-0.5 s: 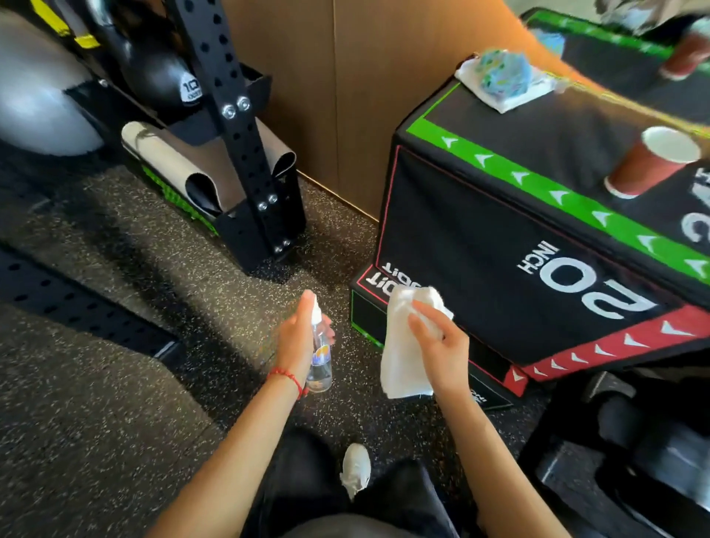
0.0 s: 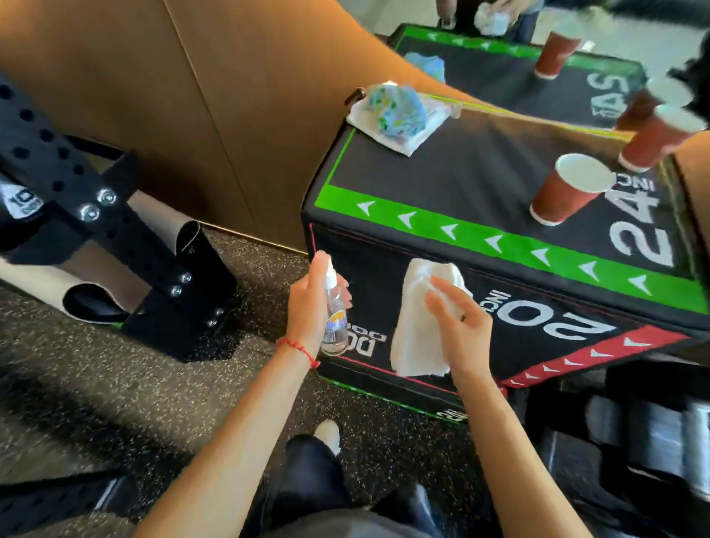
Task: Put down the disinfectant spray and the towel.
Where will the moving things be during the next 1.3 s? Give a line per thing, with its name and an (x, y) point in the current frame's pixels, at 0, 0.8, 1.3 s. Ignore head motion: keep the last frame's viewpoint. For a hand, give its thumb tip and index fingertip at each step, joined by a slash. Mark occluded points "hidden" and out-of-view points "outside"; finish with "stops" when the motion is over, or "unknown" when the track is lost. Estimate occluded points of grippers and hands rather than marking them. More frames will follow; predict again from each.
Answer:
clear spray bottle: (334, 316) (394, 151) (397, 152)
white towel: (425, 318) (454, 193) (447, 204)
left hand: (327, 252)/(345, 287) (389, 86)/(407, 128) (399, 98)/(410, 139)
right hand: (430, 291)/(432, 276) (463, 163)/(468, 153) (446, 185)/(454, 171)

